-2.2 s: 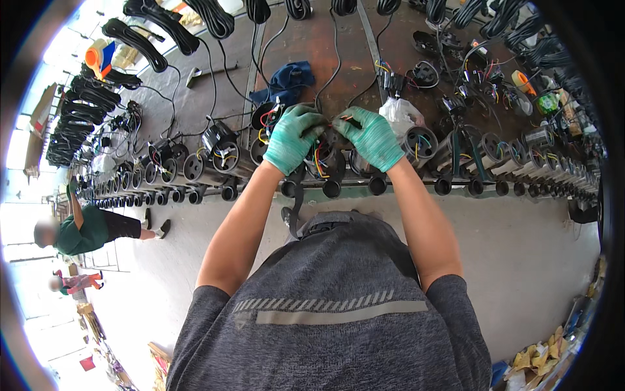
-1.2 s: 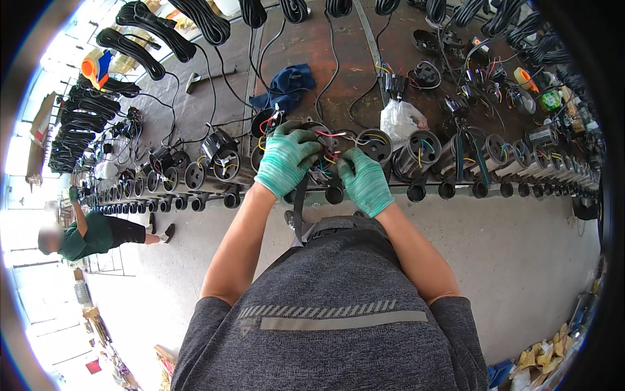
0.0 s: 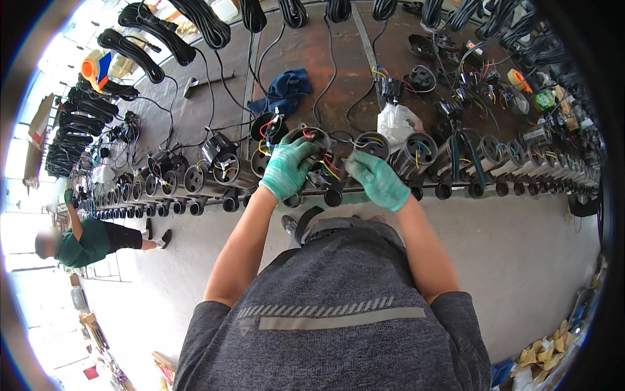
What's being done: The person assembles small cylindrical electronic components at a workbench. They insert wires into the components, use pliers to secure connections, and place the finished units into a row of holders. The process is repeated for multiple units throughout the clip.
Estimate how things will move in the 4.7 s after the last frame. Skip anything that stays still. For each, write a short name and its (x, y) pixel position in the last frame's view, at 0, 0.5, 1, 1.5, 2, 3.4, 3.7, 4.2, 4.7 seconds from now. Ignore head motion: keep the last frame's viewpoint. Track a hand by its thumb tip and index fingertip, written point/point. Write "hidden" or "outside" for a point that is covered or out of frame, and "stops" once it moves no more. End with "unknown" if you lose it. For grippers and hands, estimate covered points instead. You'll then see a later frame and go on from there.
right hand: (346, 170)/(346, 172) (326, 160)/(329, 150) (330, 158)/(329, 152) (325, 163)/(326, 155) (328, 155)/(330, 150) (333, 155)/(334, 151) (342, 154)/(340, 146) (329, 146)/(331, 143) (407, 122)/(404, 121)

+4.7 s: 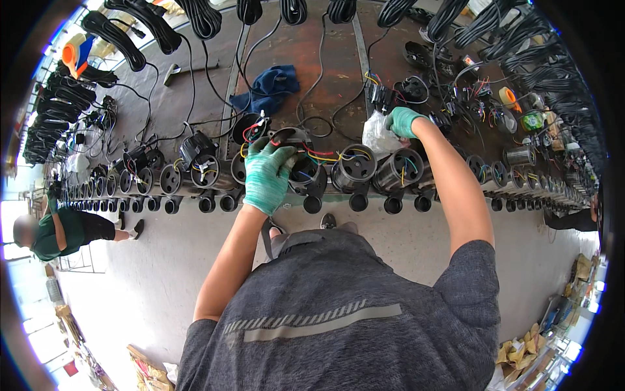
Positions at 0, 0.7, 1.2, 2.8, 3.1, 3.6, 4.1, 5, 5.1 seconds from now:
round metal end cap with colored wires: (290, 145) (301, 150) (304, 151) (310, 152) (310, 151) (310, 151) (312, 151) (310, 147) (309, 146)
green-handled crimping pliers: (448, 168) (448, 168) (448, 168) (339, 184) (329, 182) (324, 182) (321, 179) (399, 155) (414, 153)
small white wire connector: hidden hidden (327, 154) (318, 160) (318, 160) hidden hidden (314, 158) (307, 160)
left hand: (291, 160)/(293, 150) (301, 165)/(303, 156) (309, 169)/(312, 158) (309, 172)/(314, 161) (307, 172)/(314, 161) (307, 172)/(314, 161) (305, 170)/(313, 158) stops
right hand: (392, 132)/(389, 129) (401, 128)/(394, 121) (326, 161)/(327, 154) (347, 206)/(355, 171) (336, 205)/(343, 169) (329, 210)/(340, 167) (326, 203)/(332, 173) (386, 171)/(408, 138) (405, 165)/(424, 139)

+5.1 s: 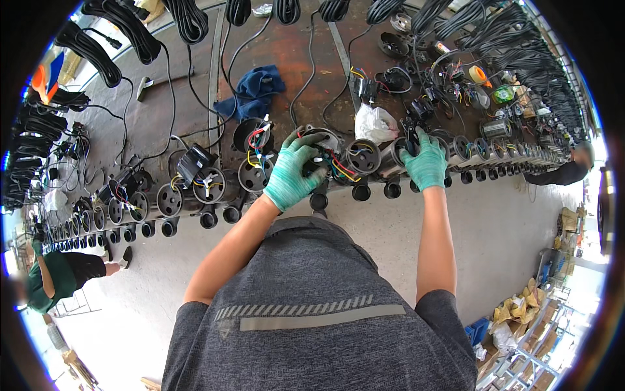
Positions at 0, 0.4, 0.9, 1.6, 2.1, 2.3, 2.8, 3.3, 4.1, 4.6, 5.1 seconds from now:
green-handled crimping pliers: (411, 142) (415, 158) stops
left hand: (320, 167)/(320, 155) (315, 161)/(310, 152) (313, 150)/(318, 141) (308, 148)/(306, 135) (320, 155)/(322, 143) (320, 161)/(324, 147) (319, 159)/(327, 147) (327, 164)/(333, 153) (331, 165)/(341, 154) stops
right hand: (403, 153)/(417, 128) (353, 166)/(357, 162) (346, 158)/(345, 156) (351, 167)/(353, 160) (337, 166)/(335, 158) (341, 165)/(336, 155) (339, 158)/(338, 148) (337, 160)/(341, 156) (343, 160)/(342, 166) (349, 163)/(346, 154) (349, 167)/(345, 157)

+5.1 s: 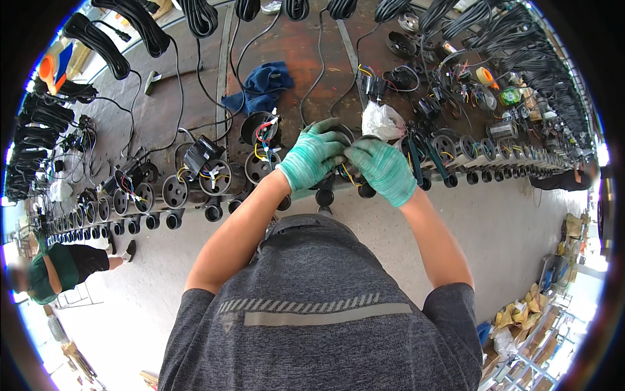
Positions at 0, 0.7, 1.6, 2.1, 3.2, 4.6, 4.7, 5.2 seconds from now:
round metal end cap with colored wires: (335, 142) (313, 140) (324, 141) stops
green-handled crimping pliers: (422, 155) (422, 155) (422, 155) (422, 155) (422, 155) (367, 170) (362, 171) (351, 171)
white plastic bag of wire connectors: (383, 121) (375, 123) (352, 124) (350, 120) stops
left hand: (341, 162)/(348, 151) (325, 153)/(328, 143) (332, 158)/(335, 149) (331, 155)/(333, 147) (331, 157)/(336, 147) stops
right hand: (356, 163)/(352, 152) (375, 116)/(377, 112) (356, 116)/(353, 115) (363, 103)/(361, 102) (353, 148)/(349, 141) (374, 190)/(375, 155) (366, 190)/(367, 157) (357, 187)/(358, 156)

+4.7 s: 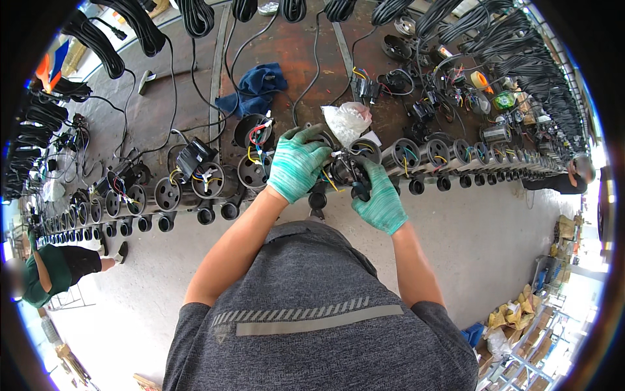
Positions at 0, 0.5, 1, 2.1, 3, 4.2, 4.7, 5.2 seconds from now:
round metal end cap with colored wires: (316, 147) (316, 147) (317, 143) (318, 144) (325, 147) (325, 142) (324, 142) (296, 124)
green-handled crimping pliers: (355, 175) (344, 174) (352, 181) (401, 150) (409, 157) stops
left hand: (324, 163)/(327, 154) (322, 163)/(327, 152) (322, 161)/(326, 150) (319, 147)/(330, 129) (329, 173)/(344, 159) (331, 171)/(344, 147) (320, 151)/(327, 139) (296, 150)/(292, 122)
right hand: (359, 194)/(360, 160) (349, 191)/(351, 159) (344, 200)/(345, 154) (384, 157)/(390, 141) (334, 176)/(331, 185) (352, 197)/(360, 185) (353, 159)/(349, 160) (301, 134)/(301, 129)

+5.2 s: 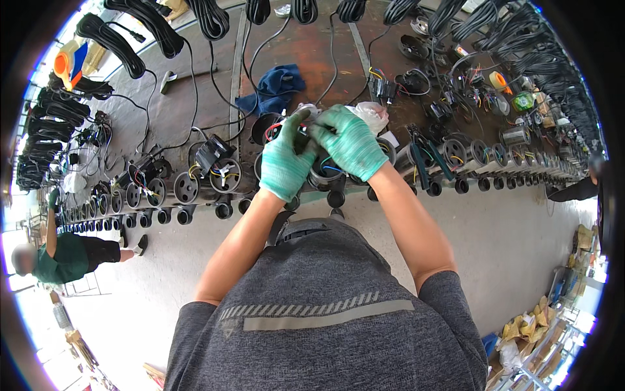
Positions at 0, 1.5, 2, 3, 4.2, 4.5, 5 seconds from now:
round metal end cap with colored wires: (308, 121) (347, 132) stops
white plastic bag of wire connectors: (370, 115) (370, 115) (370, 115) (370, 115) (370, 115) (370, 115) (348, 114)
left hand: (310, 147)/(306, 121) (336, 160)/(339, 152) (336, 163)/(339, 156) (337, 167)/(340, 162) stops
right hand: (314, 131)/(315, 127) (359, 178)/(359, 173) (357, 168)/(352, 160) (356, 171)/(353, 156) (349, 168)/(346, 172) (381, 107)/(380, 107) (364, 120)/(363, 117)

